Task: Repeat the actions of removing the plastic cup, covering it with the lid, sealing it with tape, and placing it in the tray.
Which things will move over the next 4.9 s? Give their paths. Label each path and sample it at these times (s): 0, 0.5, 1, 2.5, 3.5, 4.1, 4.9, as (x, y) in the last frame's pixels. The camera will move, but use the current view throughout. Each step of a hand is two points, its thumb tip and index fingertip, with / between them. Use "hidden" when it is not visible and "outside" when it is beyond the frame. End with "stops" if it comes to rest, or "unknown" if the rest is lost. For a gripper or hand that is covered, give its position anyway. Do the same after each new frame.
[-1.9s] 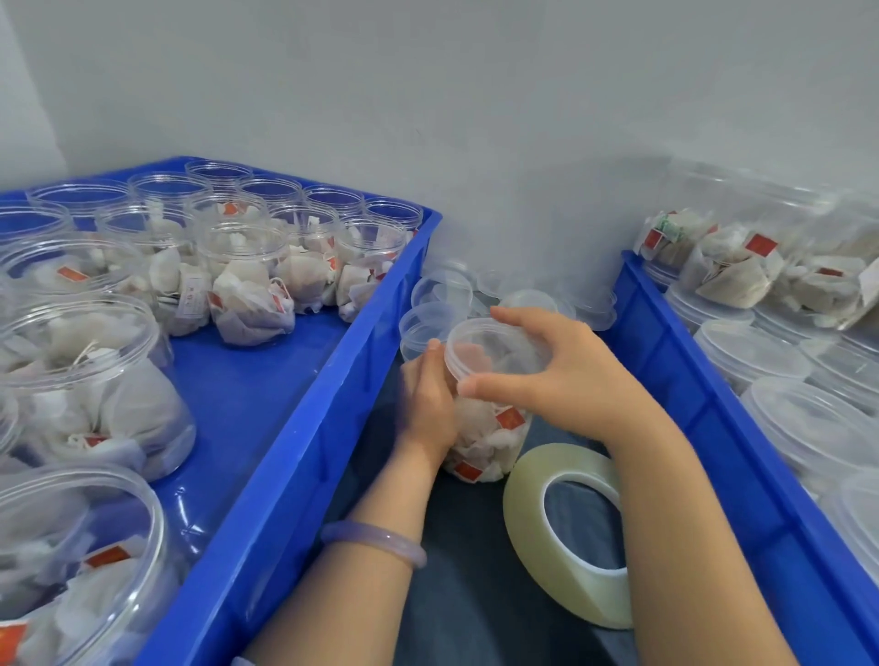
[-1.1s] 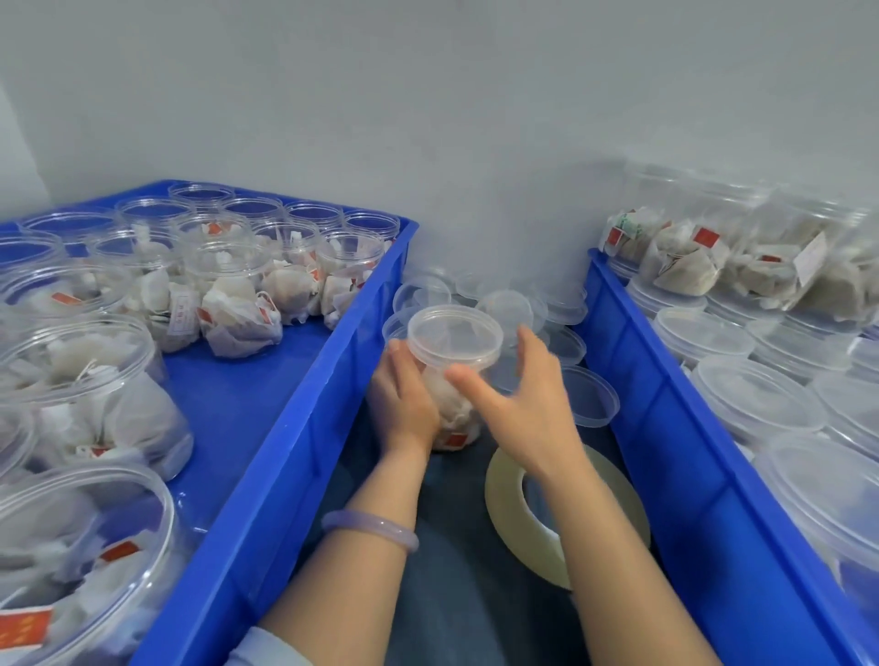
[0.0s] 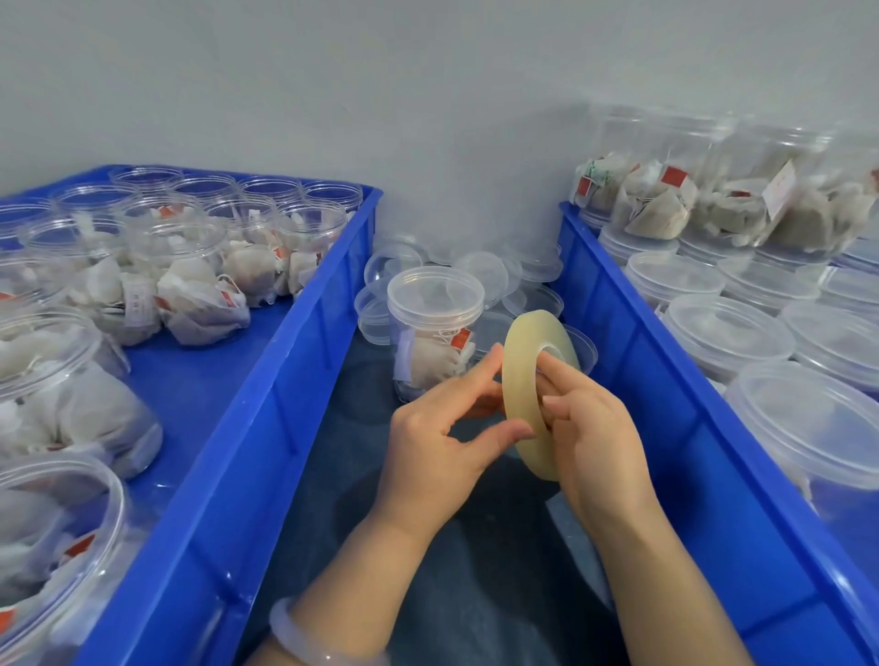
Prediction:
roll of clear yellowish tape: (541, 394) (542, 395) (542, 396) (545, 349) (517, 294) (508, 314) (503, 319)
left hand: (528, 423)/(504, 347) (518, 412)/(514, 389) (514, 423)/(506, 412) (470, 358)/(477, 376) (460, 320)/(452, 334) (474, 330)/(423, 296) (462, 343)/(394, 270)
right hand: (543, 410)/(539, 356) (527, 410)/(532, 388) (523, 414)/(493, 357) (500, 371)/(488, 370) (468, 327)/(469, 325) (462, 331)/(468, 331) (465, 320)/(473, 326)

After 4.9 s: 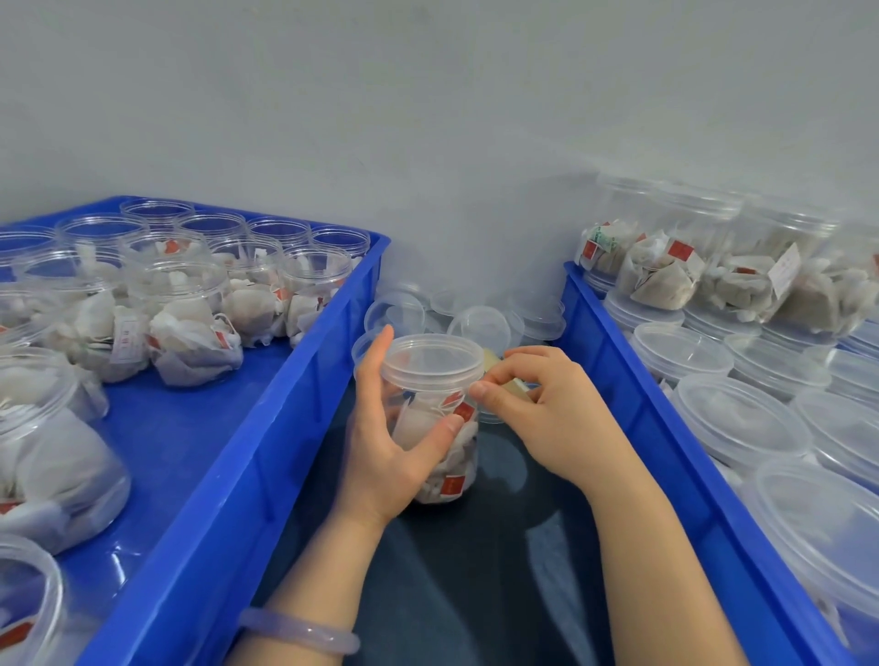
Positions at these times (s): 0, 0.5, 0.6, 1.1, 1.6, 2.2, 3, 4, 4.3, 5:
clear plastic jar of tea bags: (433, 426) (435, 442) (436, 443) (446, 463) (445, 457) (439, 483) (429, 461) (423, 449) (433, 456) (417, 474)
clear round plastic lid: (433, 358) (424, 364) (424, 364) (445, 378) (444, 375) (430, 390) (436, 382) (429, 375) (434, 374) hidden
roll of clear yellowish tape: (505, 389) (507, 389) (509, 390) (533, 410) (551, 427) (557, 467) (569, 449) (560, 461) (532, 463) (530, 472)
left hand: (460, 413)/(395, 329) (457, 389)/(406, 354) (452, 388)/(406, 356) (457, 407)/(430, 366) (492, 405)/(416, 335) (433, 408)/(436, 377) (468, 385)/(419, 337) (470, 418)/(413, 332) (472, 413)/(435, 351) (463, 426)/(470, 382)
right hand: (465, 387)/(473, 395) (444, 384)/(469, 392) (449, 388)/(476, 383) (487, 391)/(504, 367) (468, 396)/(481, 350) (451, 407)/(462, 373) (477, 411)/(487, 368) (479, 413)/(474, 381) (469, 405)/(469, 369) (459, 467)/(489, 366)

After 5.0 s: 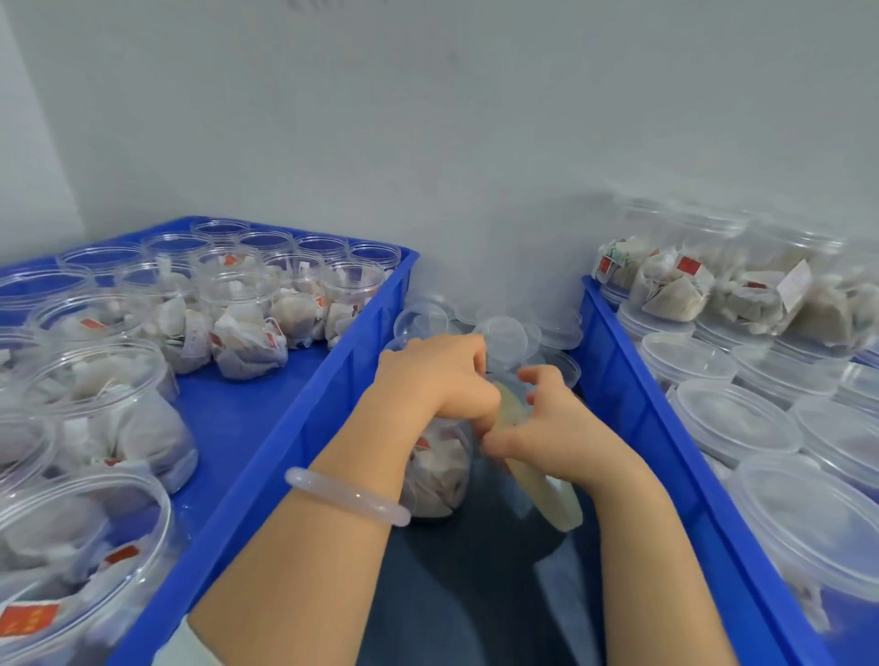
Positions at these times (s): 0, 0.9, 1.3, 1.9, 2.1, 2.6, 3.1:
clear plastic jar of tea bags: (437, 460) (452, 435) (439, 426) stops
clear round plastic lid: hidden (459, 382) (441, 375) (449, 376) stops
roll of clear yellowish tape: (533, 456) (545, 510) stops
left hand: (477, 417)/(485, 379) (456, 318)/(443, 313) (394, 342)/(436, 353) (401, 348)/(439, 353) (401, 347)/(440, 356) (400, 346)/(435, 350) (404, 346)/(442, 355)
right hand: (472, 451)/(504, 367) (467, 452)/(493, 413) (472, 404)/(475, 382) (487, 412)/(483, 411) (491, 420)/(490, 424) (485, 418)/(479, 418) (478, 412)/(481, 411)

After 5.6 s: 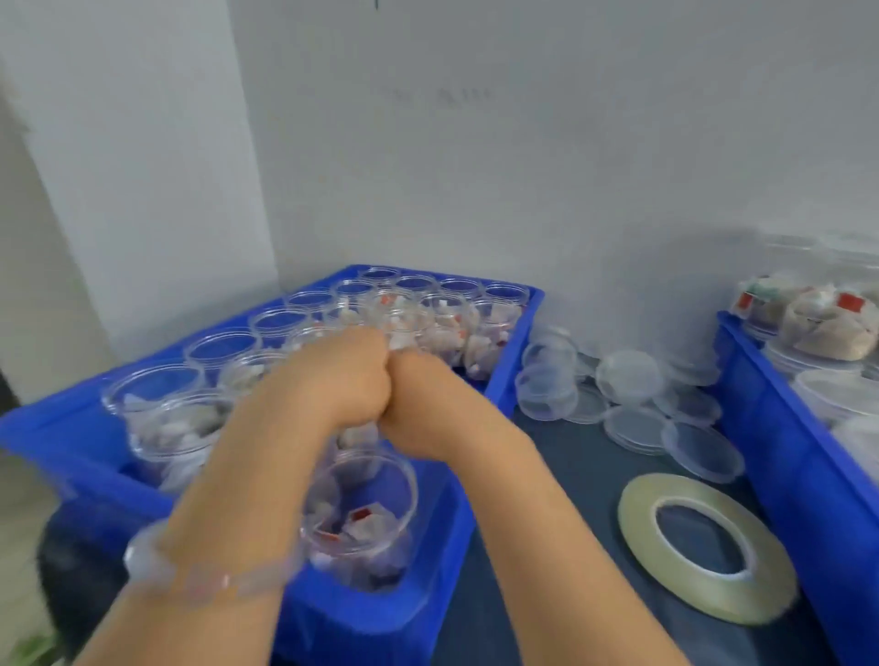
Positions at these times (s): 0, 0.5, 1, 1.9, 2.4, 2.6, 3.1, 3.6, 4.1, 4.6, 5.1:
clear round plastic lid: (702, 450) hidden hidden (585, 388) (588, 386) (588, 388) (588, 390) stops

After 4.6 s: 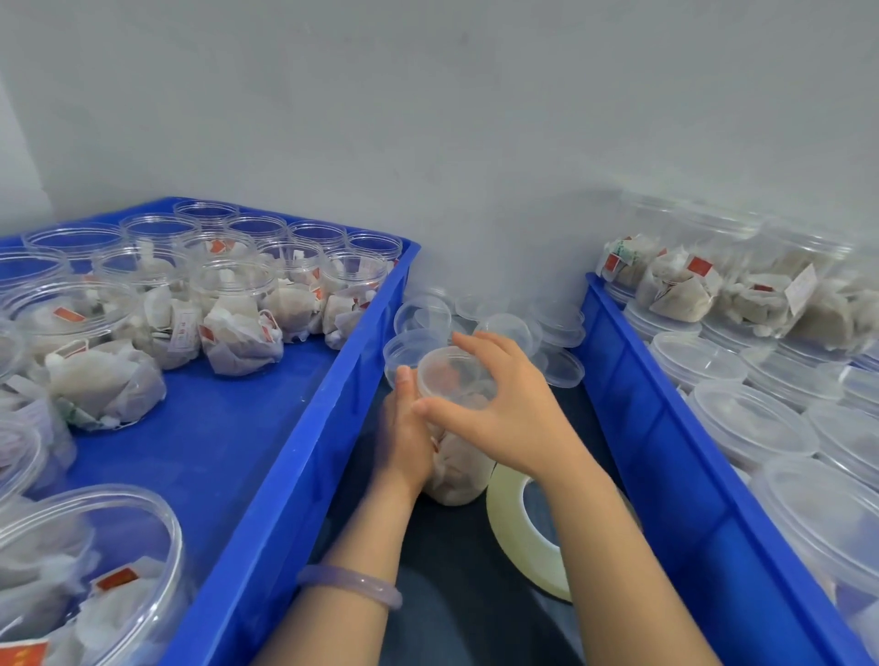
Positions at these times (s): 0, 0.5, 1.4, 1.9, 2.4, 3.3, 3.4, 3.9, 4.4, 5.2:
roll of clear yellowish tape: (560, 526) (560, 526) (551, 467) (540, 478) (566, 477) (546, 391) (541, 384) (531, 384) (529, 382) (563, 417)
clear plastic jar of tea bags: (457, 437) (455, 420) (461, 406) (461, 406) (461, 406) (463, 406) (464, 405) (462, 407) (461, 419) (473, 462)
clear round plastic lid: (460, 376) (460, 367) (467, 363) (467, 363) (467, 363) (469, 362) (469, 361) (467, 361) (461, 363) (484, 392)
left hand: (399, 361)/(457, 366) (407, 370)/(409, 370) (511, 471)/(529, 448) (509, 469)/(507, 468) (505, 470)/(509, 498) (487, 419)/(443, 362) (510, 437)/(450, 332) (510, 413)/(467, 358) (487, 385)/(451, 346) (489, 412)/(469, 366)
right hand: (412, 401)/(444, 327) (523, 446)/(531, 466) (509, 511)/(529, 472) (499, 522)/(517, 483) (512, 491)/(535, 437) (501, 402)/(513, 413) (501, 398)/(505, 407) (496, 392)/(501, 403) (487, 387)/(504, 398) (519, 415)/(516, 374)

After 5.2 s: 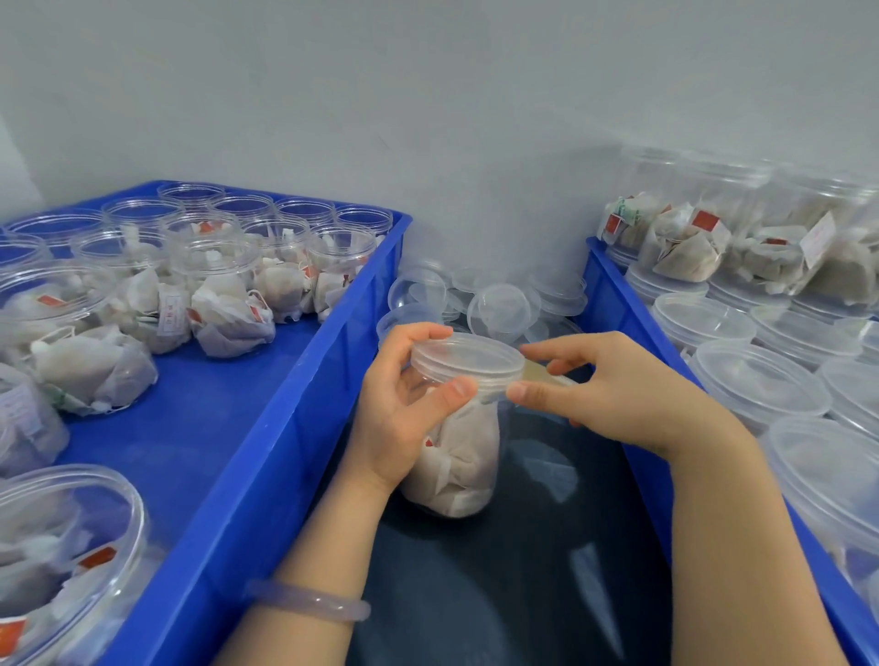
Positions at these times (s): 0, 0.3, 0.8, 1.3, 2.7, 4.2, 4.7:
roll of clear yellowish tape: (556, 384) (562, 406) (599, 427) (581, 418) (609, 441) (587, 435) (580, 420)
clear plastic jar of tea bags: (457, 433) (444, 425) (461, 459) (453, 427) (445, 434) (464, 436) (442, 436)
clear round plastic lid: (467, 360) (447, 349) (465, 364) (460, 351) (451, 355) (464, 364) (443, 355)
left hand: (472, 380)/(453, 335) (507, 371)/(435, 331) (484, 389)/(461, 337) (511, 385)/(437, 309) (477, 364)/(426, 317) (518, 408)/(422, 298) (452, 369)/(417, 324)
right hand: (505, 382)/(505, 341) (474, 372)/(474, 341) (520, 393)/(488, 340) (486, 375)/(497, 338) (502, 391)/(493, 354) (488, 397)/(486, 342) (493, 381)/(487, 352)

